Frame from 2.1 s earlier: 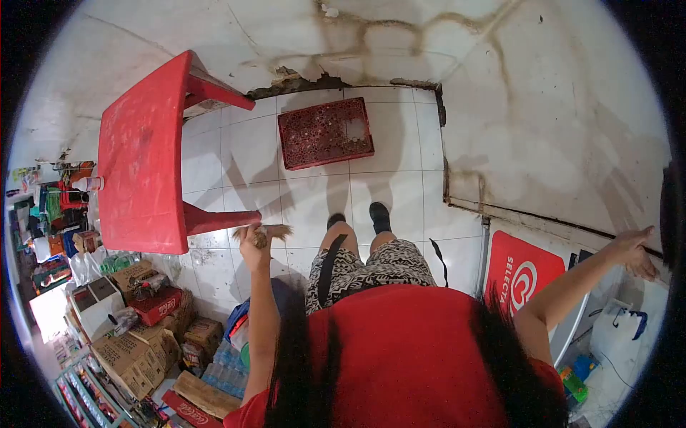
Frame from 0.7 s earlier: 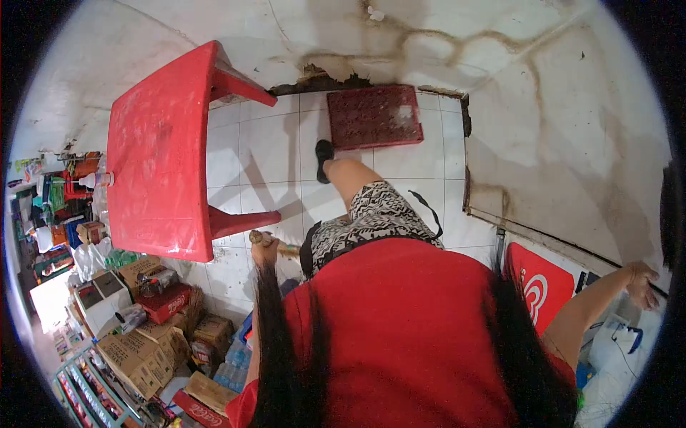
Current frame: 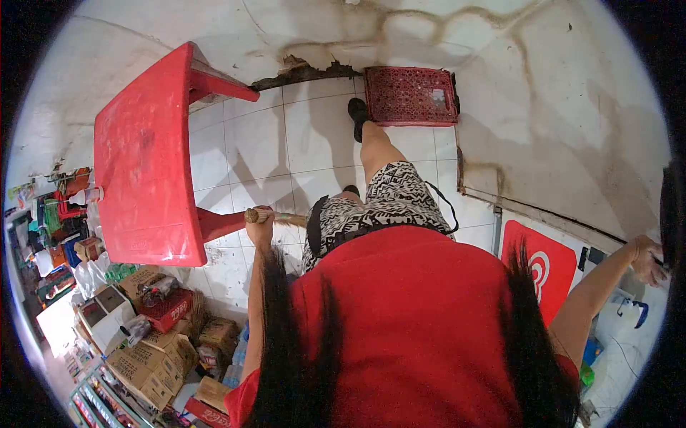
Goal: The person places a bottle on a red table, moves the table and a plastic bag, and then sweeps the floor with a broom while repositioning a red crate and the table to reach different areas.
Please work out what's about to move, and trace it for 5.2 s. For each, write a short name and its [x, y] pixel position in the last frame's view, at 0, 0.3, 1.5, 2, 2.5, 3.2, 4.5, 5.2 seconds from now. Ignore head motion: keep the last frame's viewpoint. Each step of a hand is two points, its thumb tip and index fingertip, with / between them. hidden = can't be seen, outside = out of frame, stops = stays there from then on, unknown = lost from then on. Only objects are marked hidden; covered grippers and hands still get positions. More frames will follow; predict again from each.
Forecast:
wooden-handled broom: [274, 218] [280, 223] [312, 209] [339, 281] [356, 326] [364, 263] [385, 183] [372, 232]
red Coca-Cola crate: [411, 96] [411, 96] [411, 96] [411, 96] [411, 96] [411, 96] [410, 107] [398, 117]
left hand: [272, 214]/[264, 210] [280, 222]/[272, 218] [319, 222]/[314, 212] [356, 287]/[350, 280] [354, 320]/[344, 313] [370, 281]/[361, 277] [403, 204]/[394, 199] [389, 252]/[380, 254]

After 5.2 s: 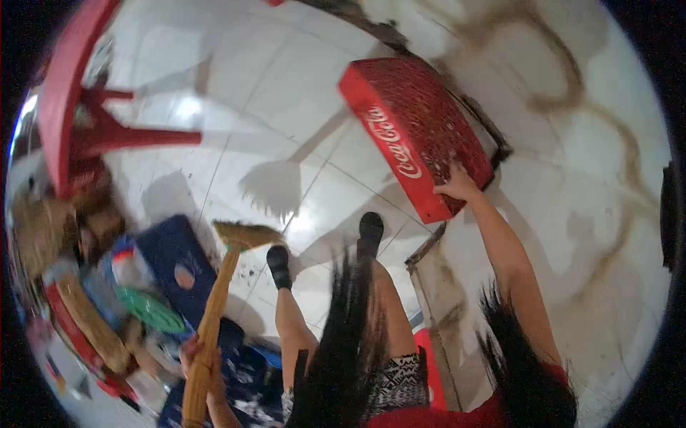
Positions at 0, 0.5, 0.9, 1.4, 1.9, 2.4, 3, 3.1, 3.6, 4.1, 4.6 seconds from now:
wooden-handled broom: [218, 300] [143, 361] [169, 339] [182, 360] [169, 358] [153, 340] [116, 305] [113, 306] [96, 301] [250, 309] [386, 201]
red Coca-Cola crate: [416, 134] [363, 183] [228, 245] [134, 226] [120, 201] [112, 199] [117, 205] stops
left hand: [217, 348]/[201, 345] [168, 389]/[157, 388] [191, 373]/[189, 368] [191, 373]/[191, 372] [167, 359]/[166, 357] [146, 343]/[146, 338] [124, 340]/[124, 337] [122, 335]/[121, 333] [104, 312]/[96, 304] [219, 317]/[221, 299] [201, 308]/[201, 298]
right hand: [438, 191]/[452, 155] [351, 191]/[359, 196] [164, 262]/[184, 260] [86, 255]/[95, 245] [76, 227]/[83, 223] [72, 225]/[77, 219] [89, 224]/[92, 216] [101, 226]/[105, 219] [105, 299]/[121, 280] [282, 384]/[287, 364] [336, 234]/[334, 233]

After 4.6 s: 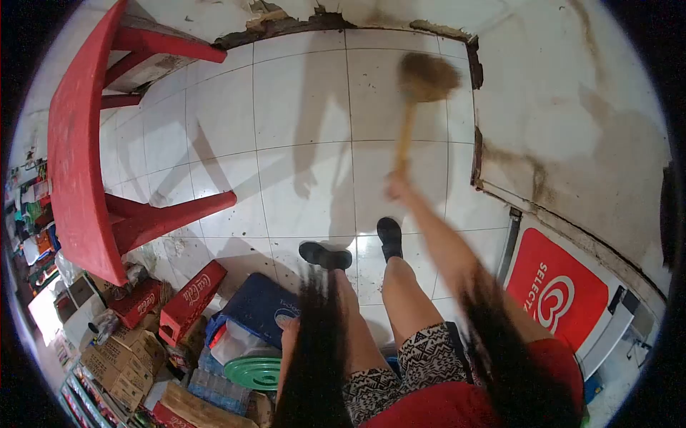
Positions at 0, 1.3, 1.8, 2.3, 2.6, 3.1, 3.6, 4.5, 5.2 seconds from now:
wooden-handled broom: [407, 123] [443, 90] [468, 161] [505, 178] [482, 82] [350, 65] [325, 159] [190, 204] [379, 39]
left hand: [309, 328]/[305, 319] [323, 315]/[319, 304] [310, 315]/[307, 304] [311, 321]/[307, 311] [311, 323]/[307, 314] [297, 331]/[294, 322] [251, 319]/[251, 312] [200, 306]/[202, 301] [211, 269]/[214, 263]
right hand: [389, 179]/[388, 180] [451, 156]/[461, 136] [464, 233]/[478, 215] [517, 288]/[531, 260] [465, 125]/[470, 119] [413, 154]/[422, 124] [315, 220]/[318, 217] [199, 249]/[202, 250] [358, 67]/[360, 69]

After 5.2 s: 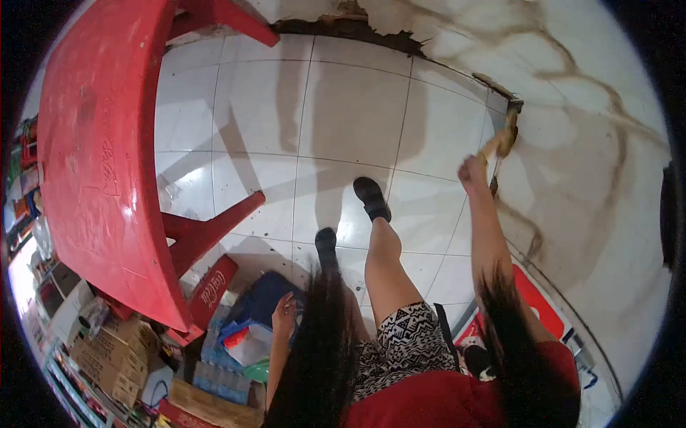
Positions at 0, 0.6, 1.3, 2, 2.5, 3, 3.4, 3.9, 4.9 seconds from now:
wooden-handled broom: [493, 144] [244, 147] [439, 160] [322, 187] [204, 246] [258, 337] [233, 361] [230, 358] [312, 375]
red plastic table: [102, 155] [102, 155] [102, 155] [102, 155] [102, 155] [102, 155] [102, 155] [115, 144] [273, 194]
left hand: [292, 302]/[291, 294] [309, 294]/[305, 285] [306, 312]/[303, 301] [300, 317]/[293, 307] [286, 344]/[281, 338] [292, 327]/[263, 320] [237, 359]/[227, 361] [209, 368]/[211, 364] [290, 381]/[284, 376]
right hand: [466, 156]/[469, 162] [312, 193]/[310, 158] [419, 177]/[417, 180] [344, 253]/[347, 240] [211, 250]/[215, 247] [275, 357]/[286, 361] [139, 186]/[150, 201] [183, 185]/[148, 194] [500, 282]/[464, 285]

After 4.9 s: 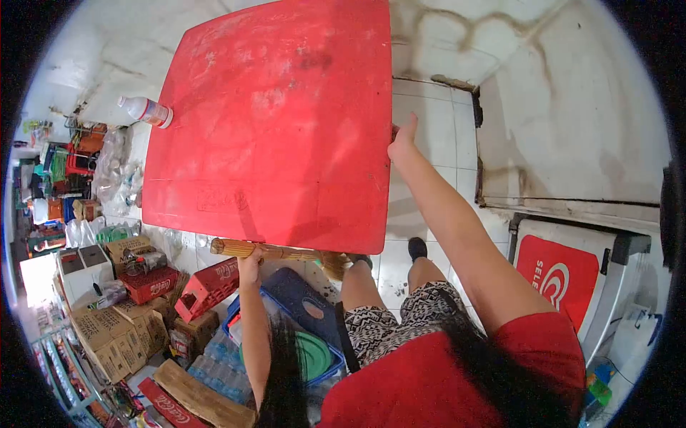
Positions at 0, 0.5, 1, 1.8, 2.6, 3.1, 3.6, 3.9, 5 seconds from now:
wooden-handled broom: [284, 254] [389, 260] [424, 269] [355, 232] [391, 240] [403, 236] [310, 262] [253, 257] [231, 118]
red plastic table: [279, 128] [388, 127] [415, 127] [423, 114] [440, 117] [433, 105] [362, 38] stops
left hand: [261, 249]/[257, 244] [390, 256]/[387, 244] [457, 256]/[434, 231] [348, 217]/[339, 216] [377, 227]/[363, 227] [394, 227]/[385, 227] [302, 260]/[289, 255] [275, 257]/[267, 246] [185, 241]/[188, 242]
right hand: [415, 112]/[386, 120] [525, 140]/[499, 142] [550, 144]/[536, 149] [538, 231]/[527, 218] [553, 239]/[548, 231] [556, 214]/[550, 208] [475, 241]/[466, 248] [308, 261]/[301, 279] [222, 139]/[223, 141]

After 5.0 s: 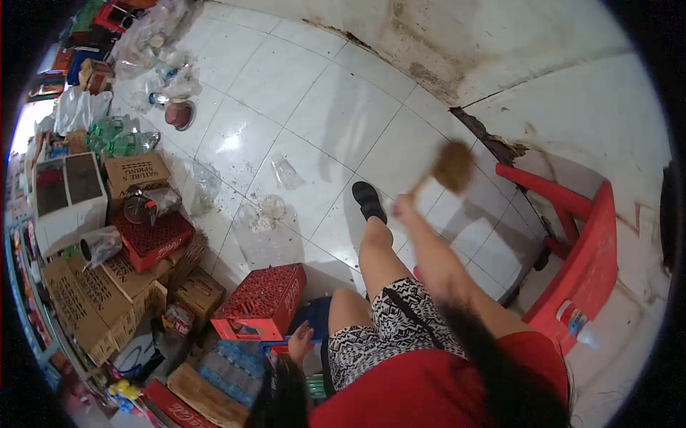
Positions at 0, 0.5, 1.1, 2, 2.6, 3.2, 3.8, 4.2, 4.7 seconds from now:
wooden-handled broom: [427, 180] [350, 80] [342, 87] [204, 108] [195, 197] [205, 108] [391, 290] [249, 176] [310, 279]
left hand: [312, 329]/[306, 321] [280, 279]/[276, 273] [240, 227]/[240, 224] [219, 215]/[223, 212] [290, 223]/[286, 227] [381, 184]/[383, 191] [434, 186]/[431, 192] [444, 194]/[442, 195] [418, 192]/[415, 193]
right hand: [397, 194]/[396, 197] [377, 171]/[380, 142] [314, 116]/[317, 117] [207, 114]/[208, 118] [228, 138]/[229, 140] [219, 71]/[222, 71] [394, 262]/[393, 260] [242, 128]/[248, 125] [300, 242]/[306, 237]

